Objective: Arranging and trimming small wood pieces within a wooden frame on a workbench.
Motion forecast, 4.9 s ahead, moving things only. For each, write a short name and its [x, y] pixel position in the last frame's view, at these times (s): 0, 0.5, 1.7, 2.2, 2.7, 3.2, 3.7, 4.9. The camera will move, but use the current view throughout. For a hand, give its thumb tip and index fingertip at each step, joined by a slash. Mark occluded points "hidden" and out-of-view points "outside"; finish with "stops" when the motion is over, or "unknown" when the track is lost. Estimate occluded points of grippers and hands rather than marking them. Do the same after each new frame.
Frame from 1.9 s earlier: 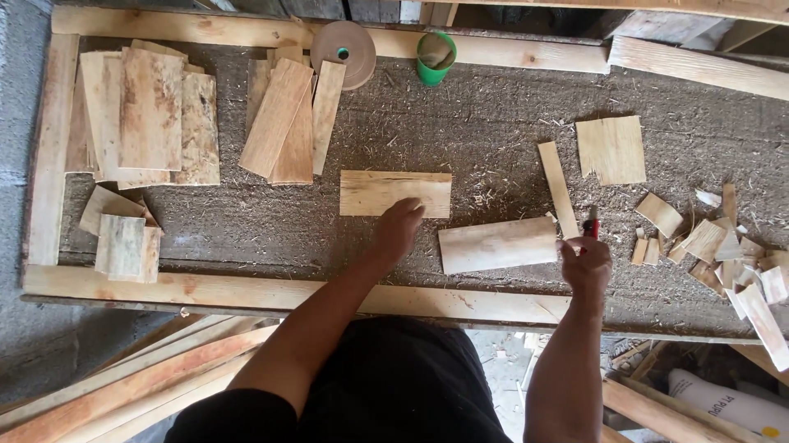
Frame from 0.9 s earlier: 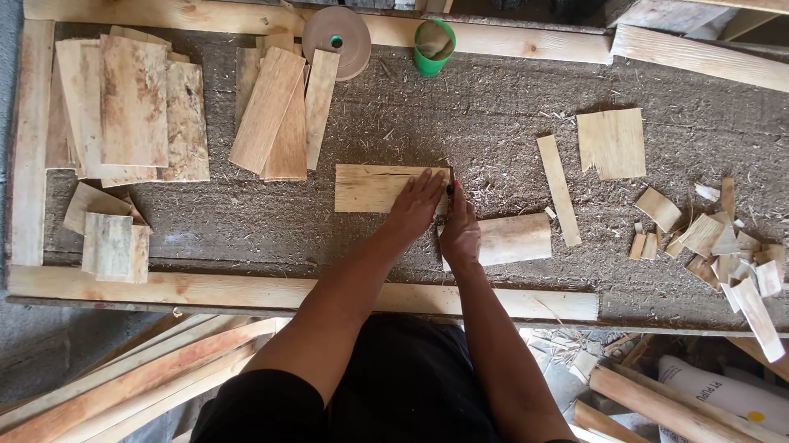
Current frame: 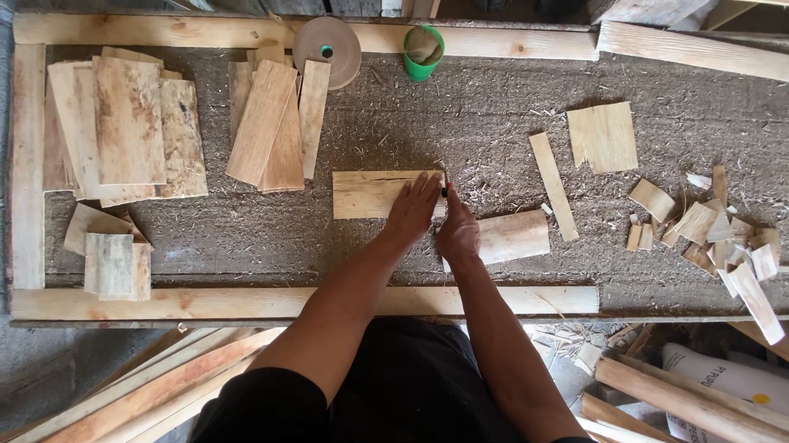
right hand: [453, 226]/[451, 186] [446, 233]/[448, 194] [456, 218]/[452, 184] [457, 214]/[449, 183] [454, 215]/[449, 184] [453, 215]/[447, 191] [456, 203]/[449, 184] [454, 201]/[444, 176]

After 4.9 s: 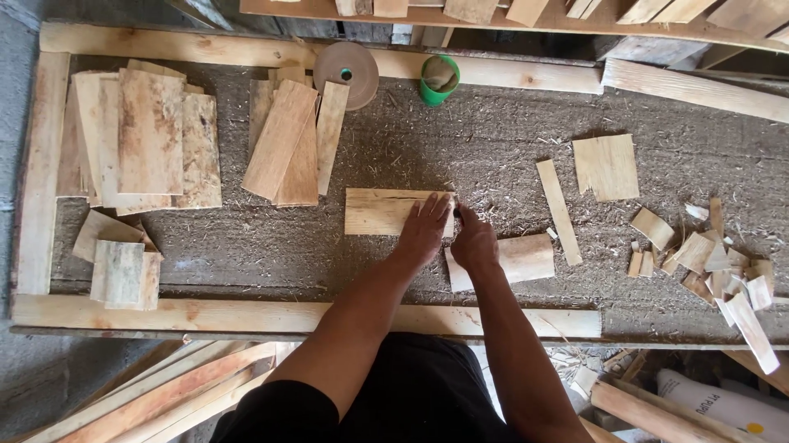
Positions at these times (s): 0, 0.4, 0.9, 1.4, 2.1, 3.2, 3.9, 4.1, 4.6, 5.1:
cracked yellowish veneer sheet: [398, 213] [398, 213] [398, 213] [398, 213] [398, 213] [398, 213] [422, 220] [422, 215] [431, 223] [219, 199]
red utility knife: [459, 212] [460, 231] [459, 205] [458, 206] [456, 209] [547, 265] [541, 247] [541, 247] [539, 245] [533, 243]
left hand: [426, 224]/[450, 202] [426, 226]/[448, 203] [425, 227]/[449, 204] [425, 227]/[449, 204] [426, 228]/[450, 202] [371, 229]/[352, 206] [396, 247]/[381, 214] [391, 228]/[392, 203] [401, 243]/[392, 215] [237, 225]/[215, 221]
right hand: [468, 227]/[458, 202] [469, 245]/[460, 225] [466, 221]/[459, 204] [466, 222]/[461, 204] [463, 230]/[457, 202] [541, 278]/[551, 271] [540, 264]/[547, 254] [540, 262]/[546, 253] [538, 257]/[543, 252] [526, 258]/[534, 251]

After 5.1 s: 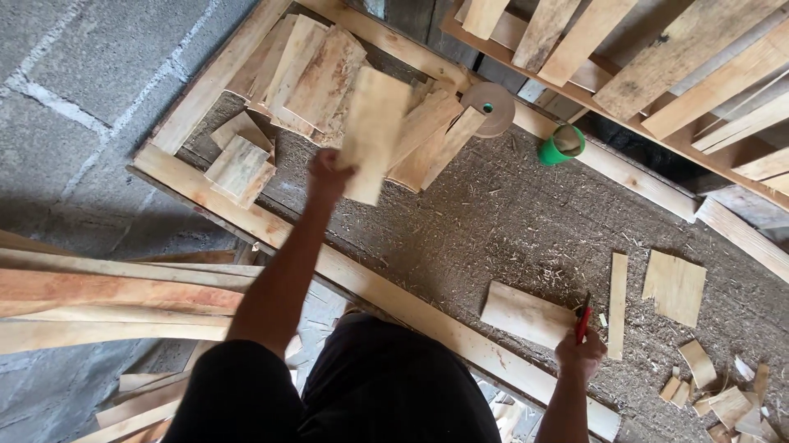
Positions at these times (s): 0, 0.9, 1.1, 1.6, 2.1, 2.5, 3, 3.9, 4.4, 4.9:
cracked yellowish veneer sheet: [372, 135] [310, 110] stops
red utility knife: [583, 321] [613, 339] [645, 355] [609, 346] [549, 311] [543, 307] [533, 309] stops
narrow plain veneer strip: [618, 305] [618, 305] [628, 308] [577, 290] [482, 284] [416, 142] [422, 149] stops
left hand: [357, 169]/[341, 157] [435, 272]/[428, 252] [433, 298]/[425, 276] [453, 304]/[456, 279] [455, 283]/[457, 279] [403, 181]/[393, 164] [438, 285]/[429, 254] [443, 293]/[433, 258] [435, 296]/[429, 246] [410, 298]/[420, 250]
right hand: [571, 331]/[580, 329] [605, 349]/[615, 347] [637, 367]/[645, 362] [611, 347]/[607, 350] [546, 318]/[549, 319] [544, 319]/[553, 318] [559, 319]/[584, 303] [632, 283]/[659, 283] [507, 207]/[523, 180] [530, 171]/[530, 152]

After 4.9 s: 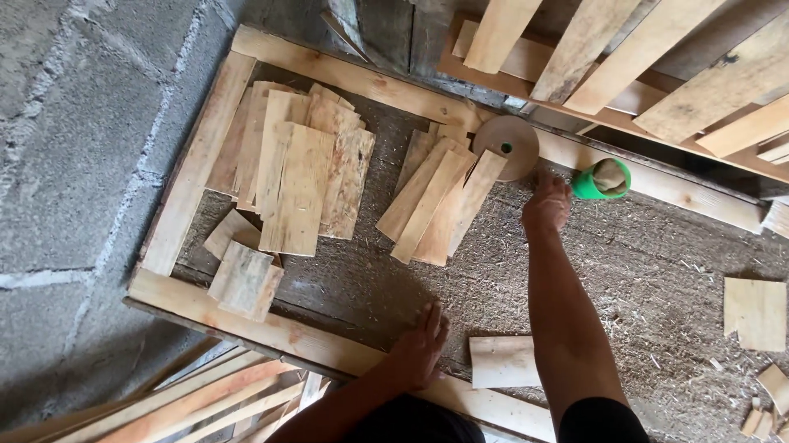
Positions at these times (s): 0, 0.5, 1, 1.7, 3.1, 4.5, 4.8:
cracked yellowish veneer sheet: [297, 190] [297, 190] [297, 190] [297, 190] [297, 190] [313, 181] [308, 181]
red utility knife: [572, 345] [572, 345] [572, 345] [572, 345] [651, 336] [660, 367] [660, 367]
pale curved veneer sheet: [512, 362] [512, 362] [512, 362] [512, 362] [512, 362] [480, 288] [364, 187]
brown paper tape roll: [505, 148] [501, 144] [522, 152] [675, 255] [673, 283] stops
left hand: [442, 373]/[442, 318] [437, 378]/[441, 319] [440, 378]/[441, 317] [445, 380]/[443, 325] [447, 364]/[437, 320] [283, 208]/[282, 210] [265, 207]/[267, 211]
right hand: [541, 199]/[537, 177] [510, 177]/[500, 145] [507, 195]/[519, 162] [627, 276]/[673, 253] [638, 344]/[663, 343] [478, 360]/[501, 303] [343, 251]/[373, 226]

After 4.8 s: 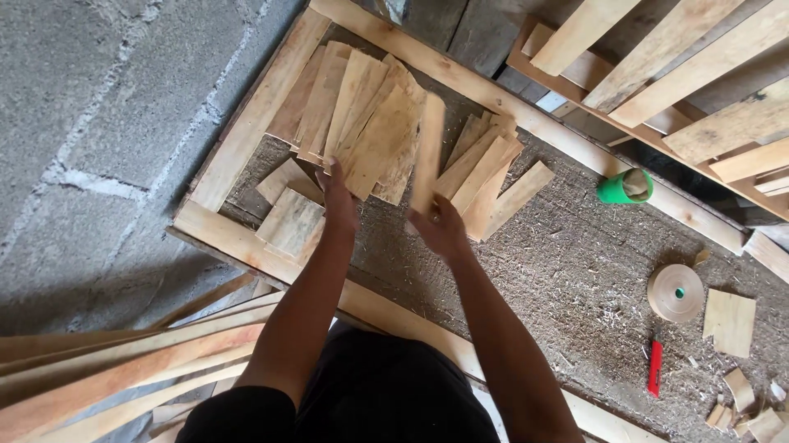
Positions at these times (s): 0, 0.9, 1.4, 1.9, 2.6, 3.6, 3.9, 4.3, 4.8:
cracked yellowish veneer sheet: [377, 141] [362, 168] stops
pale curved veneer sheet: [427, 158] [397, 145] stops
bundle of narrow veneer slats: [478, 175] [479, 169] [478, 172] [466, 190] [471, 239] [609, 332] [617, 317] stops
light veneer slat: [518, 198] [518, 198] [505, 168] hidden hidden hidden hidden hidden hidden
notched square veneer piece: [730, 322] [730, 322] [730, 322] [730, 322] [730, 322] [730, 322] [730, 322] [730, 322] [753, 328]
left hand: [330, 160]/[319, 167] [469, 191]/[448, 169] [456, 183]/[438, 177] [453, 199]/[442, 207] [454, 273]/[456, 246] [476, 315]/[466, 284] [499, 335]/[498, 301] [501, 353]/[510, 308] [506, 353]/[511, 307]
right hand: [408, 212]/[430, 195] [507, 228]/[540, 223] [462, 194]/[509, 190] [466, 205]/[478, 210] [469, 281]/[485, 251] [592, 329]/[594, 320] [603, 335]/[573, 337] [698, 335]/[699, 334] [714, 321]/[719, 279]

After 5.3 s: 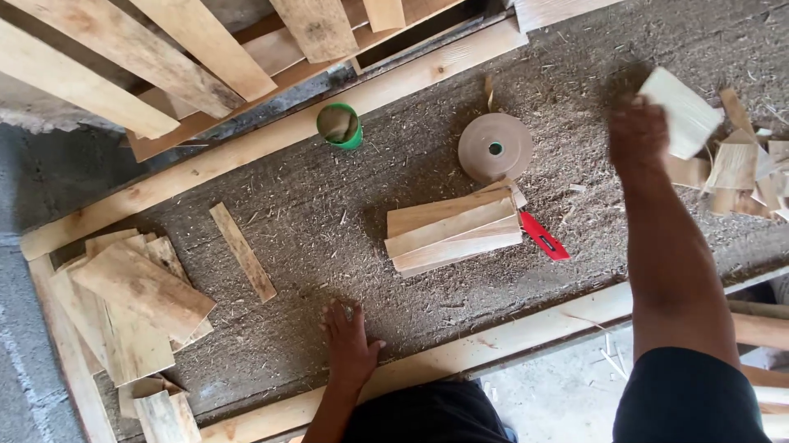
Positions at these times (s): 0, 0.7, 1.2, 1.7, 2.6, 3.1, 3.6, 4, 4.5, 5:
pale curved veneer sheet: [143, 293] [143, 293] [143, 293] [143, 293] [143, 293] [143, 293] [123, 268] [120, 265] [72, 276] [110, 252]
narrow mottled veneer strip: [243, 252] [243, 252] [239, 242] [316, 229] [454, 266] [428, 272] stops
notched square veneer piece: [678, 113] [692, 137] [692, 137] [692, 137] [692, 137] [692, 137] hidden hidden hidden hidden
pile of small veneer offcuts: [737, 170] [705, 209] [665, 226] [665, 226] [665, 226] [665, 226] hidden hidden hidden hidden
stack of wide veneer sheets: [120, 310] [120, 310] [120, 310] [120, 310] [120, 310] [115, 271] [122, 268] [129, 265] [113, 270] [160, 243]
left hand: [383, 341]/[355, 303] [379, 340]/[355, 300] [277, 280]/[251, 278] [287, 277]/[289, 269] [133, 335]/[126, 338] [117, 289]/[114, 302] [112, 291]/[110, 304] [118, 289]/[116, 300] [87, 303]/[85, 290] [137, 292]/[148, 283]
right hand: [621, 124]/[632, 112] [655, 200]/[691, 180] [528, 236]/[554, 221] [451, 294]/[448, 283] [460, 262]/[480, 250] [242, 278]/[252, 263] [161, 270]/[196, 249] [157, 274]/[184, 260] [133, 283]/[171, 258] [185, 271]/[202, 253]

